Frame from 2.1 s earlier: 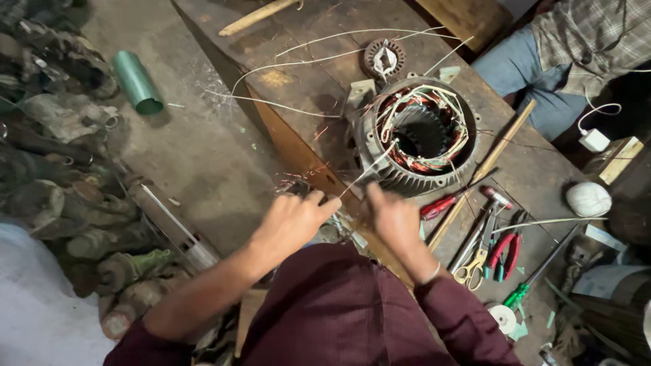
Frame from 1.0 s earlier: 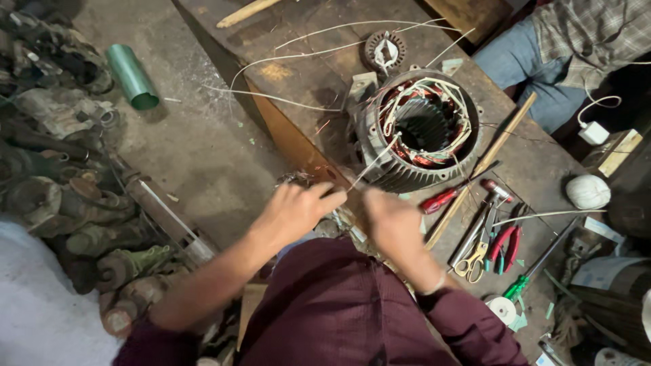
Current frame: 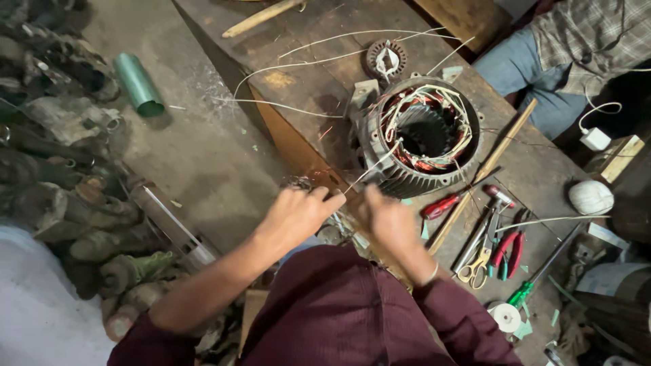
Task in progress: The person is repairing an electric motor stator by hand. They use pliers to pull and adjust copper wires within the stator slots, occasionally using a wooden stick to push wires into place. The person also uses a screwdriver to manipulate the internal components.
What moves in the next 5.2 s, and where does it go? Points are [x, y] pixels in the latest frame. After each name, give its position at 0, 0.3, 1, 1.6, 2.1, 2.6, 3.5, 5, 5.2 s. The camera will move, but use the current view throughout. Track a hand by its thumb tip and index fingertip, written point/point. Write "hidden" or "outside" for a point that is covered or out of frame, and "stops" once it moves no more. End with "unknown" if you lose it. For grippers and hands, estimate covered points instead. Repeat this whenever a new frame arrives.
electric motor stator with copper windings: [422, 135] [422, 135] [422, 135] [422, 135] [422, 135] [422, 135] [421, 124] [424, 119] [424, 119]
thin metal scraping blade: [358, 185] [366, 175] [363, 181] [371, 194] [365, 180] [442, 222] [450, 216] [450, 216] [424, 210]
left hand: [321, 203]/[336, 193] [322, 209]/[330, 202] [322, 207]/[332, 198] [337, 202]/[346, 194] [323, 209]/[336, 201] [371, 153]/[398, 139] [425, 147]/[446, 147] [397, 104]/[413, 89] [414, 183]/[434, 176]
right hand: [362, 205]/[369, 199] [364, 199]/[374, 195] [370, 200]/[375, 195] [390, 188]/[400, 192] [362, 207]/[370, 199] [437, 236]/[442, 243] [445, 226]/[445, 230] [445, 220]/[432, 222] [427, 230]/[423, 225]

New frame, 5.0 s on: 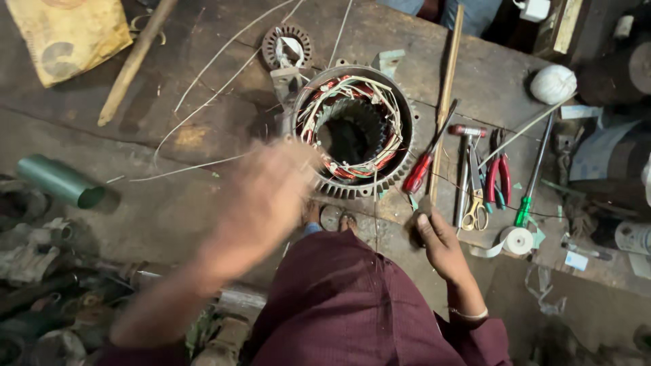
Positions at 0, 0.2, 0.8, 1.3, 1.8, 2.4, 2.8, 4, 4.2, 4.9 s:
thin metal scraping blade: [423, 206] [397, 216] [356, 235] [352, 229] [377, 202] [348, 234] [359, 200] [356, 204] [356, 230] [347, 227]
left hand: [309, 182]/[316, 162] [370, 238]/[386, 226] [332, 249]/[343, 251] [335, 263]/[342, 260] [337, 233]/[334, 220] [325, 257]/[329, 250] [328, 264]/[330, 260] [326, 260]/[326, 257] [335, 249]/[337, 246] [323, 269]/[329, 255]
right hand: [420, 216]/[410, 218] [408, 238]/[402, 231] [368, 240]/[363, 227] [362, 233]/[362, 224] [385, 228]/[382, 222] [367, 241]/[366, 232] [365, 228]/[371, 224] [364, 226]/[366, 219] [370, 236]/[366, 222] [359, 234]/[359, 222]

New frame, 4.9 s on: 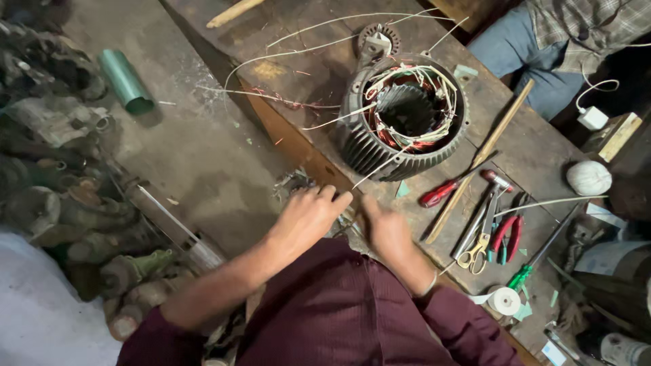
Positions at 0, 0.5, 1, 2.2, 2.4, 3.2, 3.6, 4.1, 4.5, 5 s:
thin metal scraping blade: [359, 191] [408, 165] [372, 181] [380, 168] [366, 184] [361, 185] [361, 198] [360, 186] [360, 184] [380, 183]
left hand: [326, 207]/[338, 195] [338, 189]/[342, 184] [324, 201]/[337, 187] [329, 205]/[341, 194] [332, 202]/[338, 195] [330, 197]/[341, 185] [340, 211]/[347, 201] [327, 201]/[338, 188] [330, 204]/[334, 198] [337, 197]/[345, 186]
right hand: [367, 203]/[372, 191] [397, 187]/[404, 181] [370, 201]/[377, 194] [368, 202]/[375, 196] [362, 209]/[374, 194] [365, 199]/[372, 189] [365, 206]/[371, 198] [360, 200]/[369, 192] [364, 197]/[371, 190] [391, 190]/[400, 183]

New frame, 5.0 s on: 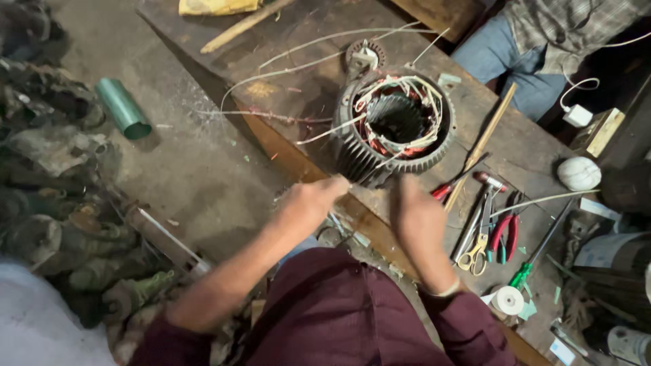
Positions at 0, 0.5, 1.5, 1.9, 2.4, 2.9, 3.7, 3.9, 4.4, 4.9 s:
electric motor stator with copper windings: [394, 123] [394, 123] [394, 123] [394, 123] [394, 123] [394, 123] [397, 123] [399, 123] [411, 118] [411, 118]
thin metal scraping blade: [378, 187] [384, 171] [375, 176] [347, 194] [369, 185] [423, 212] [466, 205] stops
left hand: [337, 203]/[344, 191] [329, 208]/[340, 197] [331, 201]/[340, 192] [337, 209]/[336, 205] [338, 208]/[343, 202] [291, 177]/[298, 168] [350, 56]/[350, 59] [344, 62]/[344, 67] [356, 170]/[380, 171] [428, 161]/[428, 147]
right hand: [390, 193]/[398, 186] [370, 201]/[371, 197] [368, 198]/[374, 190] [355, 215]/[359, 205] [369, 201]/[374, 196] [423, 230]/[427, 222] [408, 183]/[431, 176] [421, 184]/[440, 176] [468, 189]/[444, 187] [424, 194]/[420, 186]

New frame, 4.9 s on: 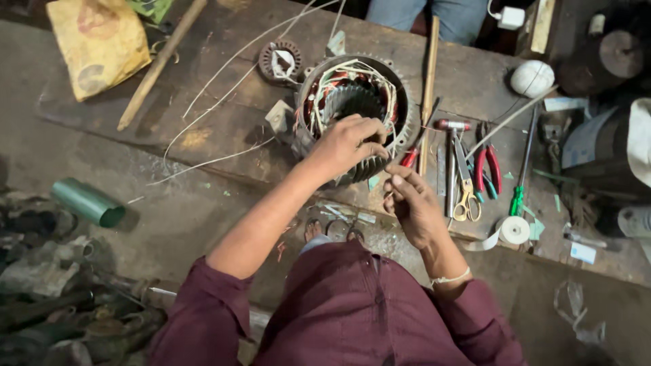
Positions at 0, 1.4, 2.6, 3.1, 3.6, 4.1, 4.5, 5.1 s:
left hand: [386, 150]/[380, 136] [390, 159]/[397, 148] [393, 157]/[397, 149] [392, 156]/[396, 147] [394, 154]/[397, 143] [391, 154]/[394, 143] stops
right hand: [397, 179]/[390, 170] [394, 171]/[399, 165] [405, 176]/[406, 180] [401, 175]/[409, 172] [403, 176]/[413, 171] [399, 173]/[405, 169] [405, 175]/[415, 170] [396, 168]/[401, 163]

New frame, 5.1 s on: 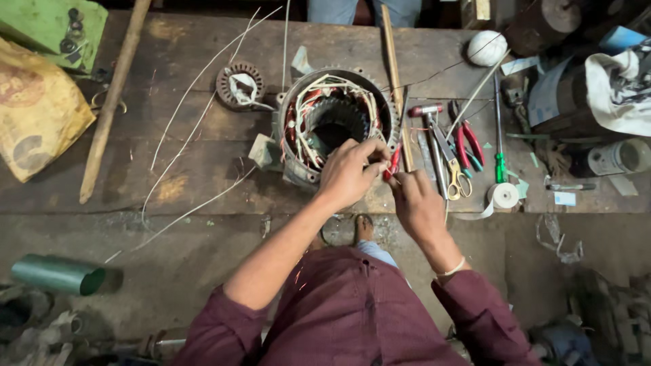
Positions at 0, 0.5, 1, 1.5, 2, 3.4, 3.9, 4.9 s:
red-handled pliers: [466, 138] [461, 136] [458, 136] [493, 174] [538, 192] [409, 221] [406, 214] [398, 195]
teal-handled long-nose pliers: [469, 159] [456, 150] [450, 146] [496, 193] [499, 204] [343, 197] [346, 184] [349, 180]
left hand: [385, 166]/[383, 156] [379, 172]/[374, 161] [373, 218]/[367, 211] [456, 265]/[448, 246] [499, 253]/[477, 205] [328, 216]/[317, 205] [338, 199]/[327, 188] [340, 192]/[323, 184]
right hand: [394, 182]/[397, 175] [459, 158]/[474, 148] [449, 162]/[471, 145] [509, 189]/[489, 189] [510, 234]/[518, 206] [408, 240]/[420, 238] [405, 234]/[421, 233] [403, 223]/[413, 193]

